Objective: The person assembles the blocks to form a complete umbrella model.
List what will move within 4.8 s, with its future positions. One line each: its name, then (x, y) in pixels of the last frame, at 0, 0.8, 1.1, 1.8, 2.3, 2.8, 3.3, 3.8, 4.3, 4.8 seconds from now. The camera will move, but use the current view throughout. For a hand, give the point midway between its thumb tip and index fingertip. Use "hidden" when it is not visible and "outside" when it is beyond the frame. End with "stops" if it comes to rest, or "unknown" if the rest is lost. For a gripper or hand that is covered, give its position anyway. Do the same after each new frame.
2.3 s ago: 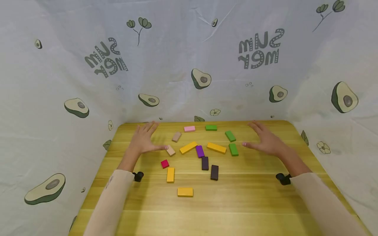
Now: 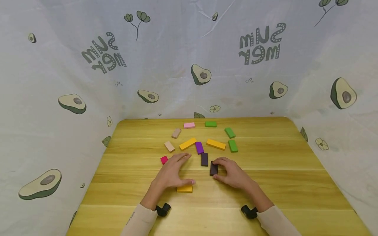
dark brown block: (214, 168) (206, 178) (204, 180) stops
left hand: (200, 169) (206, 175) (208, 179) (210, 183) stops
right hand: (220, 171) (212, 180) (210, 183) (212, 184) (211, 184) (213, 179) (217, 164) (213, 160) (213, 161) (213, 164)

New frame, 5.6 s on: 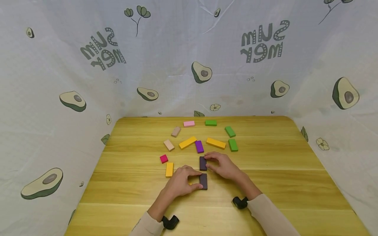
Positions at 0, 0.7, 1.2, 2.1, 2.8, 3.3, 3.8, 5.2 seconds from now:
right hand: (212, 163) (212, 166) (212, 167) (211, 167) (212, 159) (209, 149) (207, 148) (210, 152)

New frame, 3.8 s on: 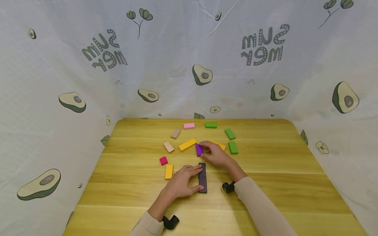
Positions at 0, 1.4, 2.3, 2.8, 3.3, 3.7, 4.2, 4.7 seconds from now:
purple block: (200, 149) (202, 154) (202, 156) stops
right hand: (207, 150) (210, 154) (209, 157) (209, 159) (209, 159) (209, 159) (214, 154) (219, 145)

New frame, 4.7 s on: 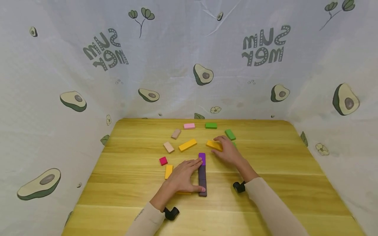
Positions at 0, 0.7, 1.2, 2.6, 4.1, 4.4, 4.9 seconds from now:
right hand: (220, 146) (220, 146) (220, 146) (215, 151) (211, 159) (209, 165) unknown

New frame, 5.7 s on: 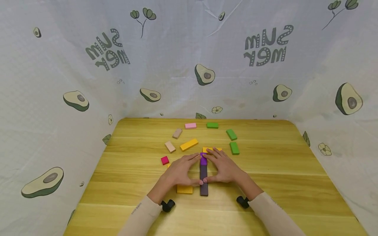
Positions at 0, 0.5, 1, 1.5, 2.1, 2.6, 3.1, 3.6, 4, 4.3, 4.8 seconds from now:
long yellow block: (189, 144) (189, 144) (189, 144) (189, 144) (190, 146) (192, 149) stops
left hand: (209, 170) (199, 153) (198, 144) (197, 145) (197, 147) (199, 149) (201, 149) (201, 150) stops

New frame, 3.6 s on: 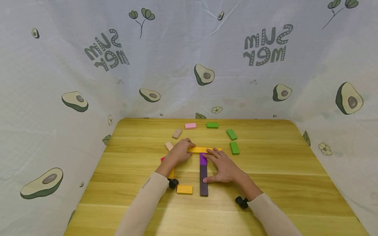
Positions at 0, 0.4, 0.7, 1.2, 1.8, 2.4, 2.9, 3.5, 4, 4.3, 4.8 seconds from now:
left hand: (201, 150) (201, 150) (201, 151) (203, 151) (210, 167) unknown

